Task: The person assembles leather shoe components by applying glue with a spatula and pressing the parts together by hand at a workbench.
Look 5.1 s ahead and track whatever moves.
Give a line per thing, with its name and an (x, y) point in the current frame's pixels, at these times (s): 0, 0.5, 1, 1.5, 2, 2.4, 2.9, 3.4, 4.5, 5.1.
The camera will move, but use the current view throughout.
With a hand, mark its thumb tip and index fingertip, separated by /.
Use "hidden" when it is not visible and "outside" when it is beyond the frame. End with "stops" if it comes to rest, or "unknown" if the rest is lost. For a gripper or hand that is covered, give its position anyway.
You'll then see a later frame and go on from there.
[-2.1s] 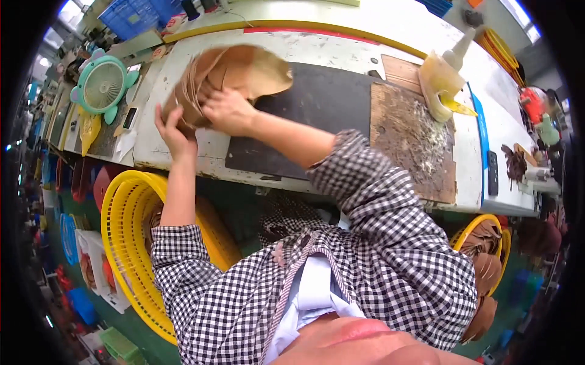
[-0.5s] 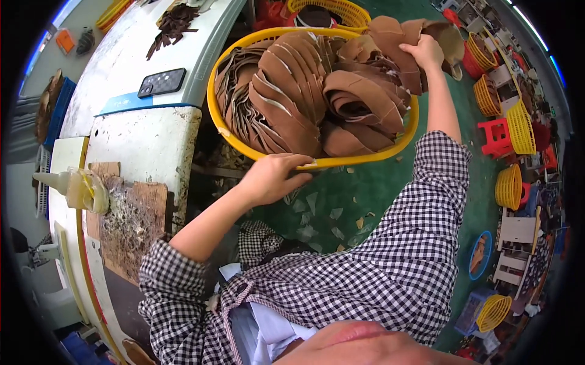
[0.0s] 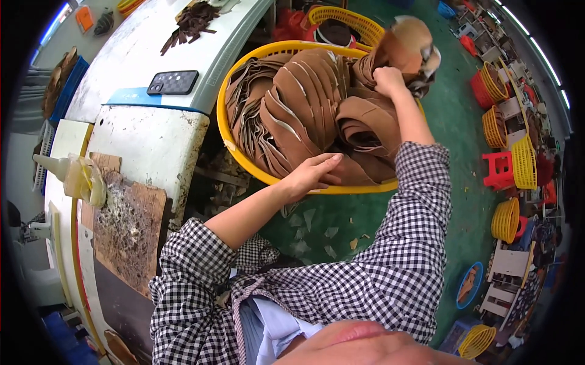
long nested stack of brown leather shoe uppers: (388, 82) (387, 95) (387, 94) (393, 121) (355, 103) (393, 114) (405, 116) (424, 110) (265, 189) outside
left hand: (336, 156)/(338, 158) (347, 159)/(341, 155) (375, 136)/(375, 152) (361, 177)/(361, 155) (349, 124)/(325, 92) (382, 106)/(349, 85) (367, 105)/(353, 78) (340, 105)/(342, 84) (349, 92)/(350, 13) unknown
right hand: (382, 81)/(381, 81) (380, 93)/(388, 82) (380, 100)/(387, 90) (413, 145)/(420, 113) (408, 108)/(407, 82) (425, 134)/(422, 112) (440, 151)/(447, 129) (428, 111)/(435, 110) (190, 154)/(193, 141) (95, 318)/(91, 307)

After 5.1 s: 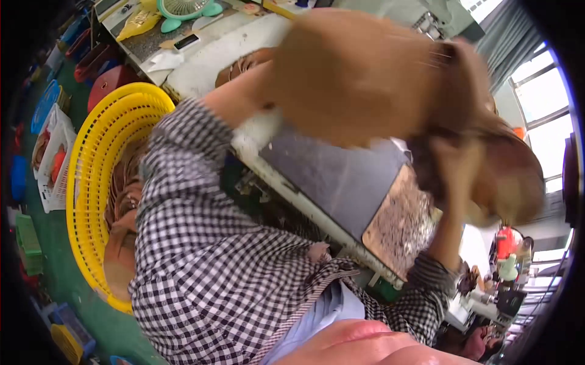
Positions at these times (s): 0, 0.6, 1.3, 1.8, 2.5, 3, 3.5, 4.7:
long nested stack of brown leather shoe uppers: (402, 96) (272, 46) (277, 40) (271, 24) (259, 26) stops
glue-crusted wooden board: (402, 224) (402, 224) (402, 224) (392, 217) (375, 221) (359, 222) stops
yellow glue spatula brush: (461, 213) (461, 213) (461, 213) (461, 213) (461, 213) (457, 217) (461, 230) (406, 183)
brown leather shoe upper: hidden hidden hidden (361, 46) (402, 163) (406, 165) (405, 164) (393, 150)
left hand: (416, 49)/(447, 55) outside (362, 83)/(359, 73) (368, 57)/(357, 55) (398, 172)/(390, 173) (400, 176)/(396, 174) (398, 169)/(391, 171) (388, 156)/(386, 160)
right hand: (419, 138)/(424, 138) (326, 49)/(327, 45) (334, 135)/(342, 108) (375, 228)/(404, 218) (387, 207)/(400, 196) (452, 216)/(453, 217) (459, 231)/(458, 232) (390, 189)/(397, 183)

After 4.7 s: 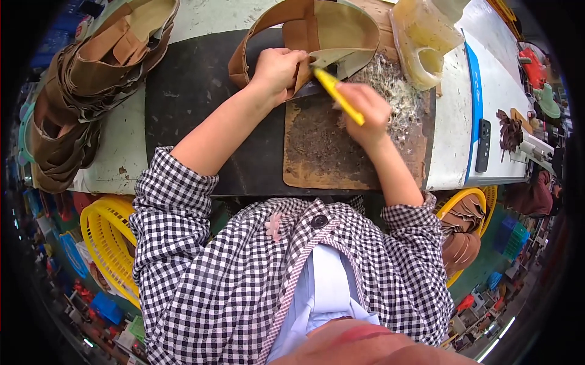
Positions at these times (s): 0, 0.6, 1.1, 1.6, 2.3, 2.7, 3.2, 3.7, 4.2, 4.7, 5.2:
yellow glue spatula brush: (337, 95) (356, 81) (308, 94) (456, 94) (456, 83) (414, 89) (348, 110) (359, 100) (364, 72) (351, 81) (361, 83)
brown leather shoe upper: (306, 41) (299, 42) (295, 43) (312, 47) (292, 59) (286, 53) (295, 66) (297, 60) (297, 60) (299, 62) (298, 65)
left hand: (305, 54)/(307, 60) (298, 53)/(299, 60) (296, 57)/(295, 66) (287, 92)/(306, 74) (312, 52)/(303, 29) (333, 64)/(321, 61) (305, 57)/(300, 59) (318, 68)/(310, 66) (315, 69)/(312, 68) (312, 71)/(311, 72) (311, 69)/(313, 74)
right hand: (334, 100)/(336, 89) (353, 84)/(350, 74) (317, 95)/(311, 89) (447, 90)/(449, 87) (457, 86)/(459, 81) (419, 87)/(414, 78) (342, 95)/(348, 93) (351, 88)/(340, 88) (354, 71)/(357, 66) (353, 79)/(351, 76) (349, 92)/(346, 88)

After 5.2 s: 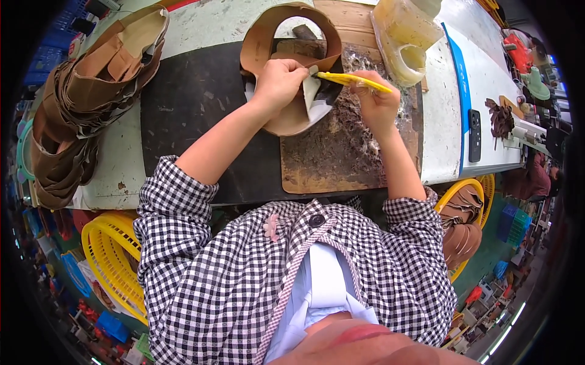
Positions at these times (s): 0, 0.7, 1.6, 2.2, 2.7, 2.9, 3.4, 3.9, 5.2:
yellow glue spatula brush: (353, 81) (426, 102) (360, 119) (323, 111) (322, 96) (309, 97) (394, 81) (458, 80) (322, 96)
brown leather shoe upper: (291, 68) (287, 77) outside stops
brown leather shoe upper: hidden (119, 55) (310, 64) (290, 48) (285, 51) (286, 50) (287, 51) (289, 52) (291, 46)
left hand: (303, 71)/(306, 75) (276, 10)/(274, 3) (287, 101)/(283, 93) (286, 59)/(281, 72) (292, 61)/(295, 69) (291, 59)/(293, 68) (292, 66)/(288, 66) (287, 71)/(284, 78) (293, 63)/(293, 69)
right hand: (341, 90)/(339, 86) (431, 101)/(428, 99) (364, 116)/(362, 109) (323, 103)/(313, 95) (321, 89)/(305, 74) (309, 88)/(295, 83) (397, 76)/(391, 73) (449, 81)/(451, 79) (323, 108)/(319, 95)

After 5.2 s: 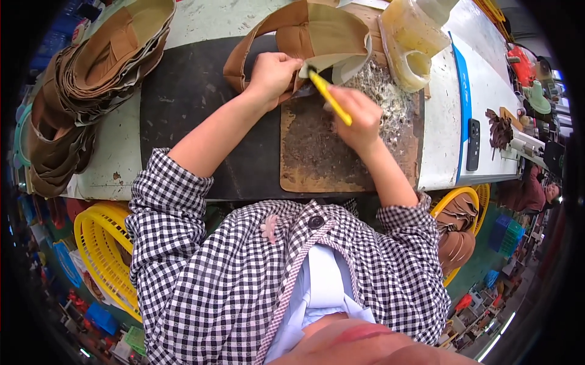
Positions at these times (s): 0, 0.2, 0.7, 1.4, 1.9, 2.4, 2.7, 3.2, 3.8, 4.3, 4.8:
yellow glue spatula brush: (329, 96) (330, 96) (342, 77) (382, 71) (442, 90) (421, 88) (351, 98) (341, 92) (374, 68) (340, 87) (345, 91)
brown leather shoe upper: (302, 44) (300, 44) (298, 46) (308, 45) (319, 39) (279, 68) (283, 68) (279, 67) (278, 74) (283, 75) (284, 77)
left hand: (301, 62)/(301, 67) (301, 60)/(300, 68) (299, 60)/(298, 70) (315, 82)/(317, 71) (274, 61)/(293, 58) (331, 86)/(317, 74) (316, 78)/(316, 79) (313, 78)/(306, 80) (296, 76)/(295, 76) (299, 77)/(300, 77) (299, 74)/(301, 79)
right hand: (330, 108)/(327, 95) (331, 105)/(329, 92) (346, 84)/(346, 73) (378, 74)/(379, 70) (451, 91)/(453, 87) (424, 81)/(415, 76) (345, 98)/(325, 84) (342, 84)/(328, 81) (375, 61)/(369, 61) (338, 83)/(338, 80) (342, 95)/(340, 89)

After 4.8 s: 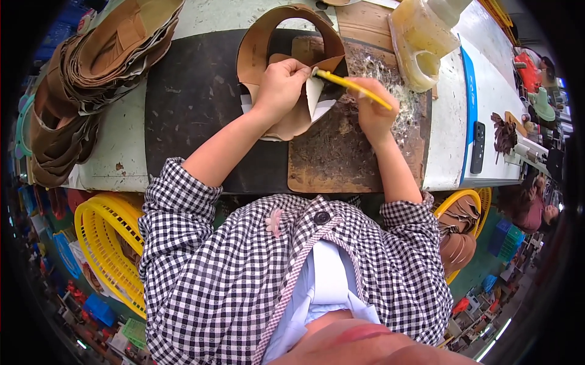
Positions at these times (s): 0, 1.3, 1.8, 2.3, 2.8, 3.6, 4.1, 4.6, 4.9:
yellow glue spatula brush: (353, 88) (417, 99) (402, 111) (381, 120) (356, 109) (357, 104) (348, 86) (345, 109) (356, 110)
brown leather shoe upper: (291, 71) outside stops
brown leather shoe upper: hidden (143, 18) (138, 24) (260, 31) (313, 41) (331, 39) (317, 31) (317, 31) (294, 62)
bunch of several nested brown shoe uppers: hidden hidden (128, 53) (176, 38) (214, 30) (214, 30) (207, 37) (144, 46) (143, 54)
left hand: (306, 69)/(307, 73) (154, 25)/(146, 23) (142, 45)/(137, 50) (259, 78)/(255, 74) (323, 57)/(319, 62) (321, 54)/(316, 56) (182, 70)/(194, 52) (161, 82)/(158, 75) (326, 99)/(314, 89)
right hand: (349, 91)/(347, 86) (418, 98)/(416, 95) (402, 111)/(403, 104) (379, 120)/(380, 115) (364, 105)/(355, 87) (353, 98)/(345, 87) (353, 77)/(343, 67) (346, 102)/(333, 95) (358, 104)/(343, 97)

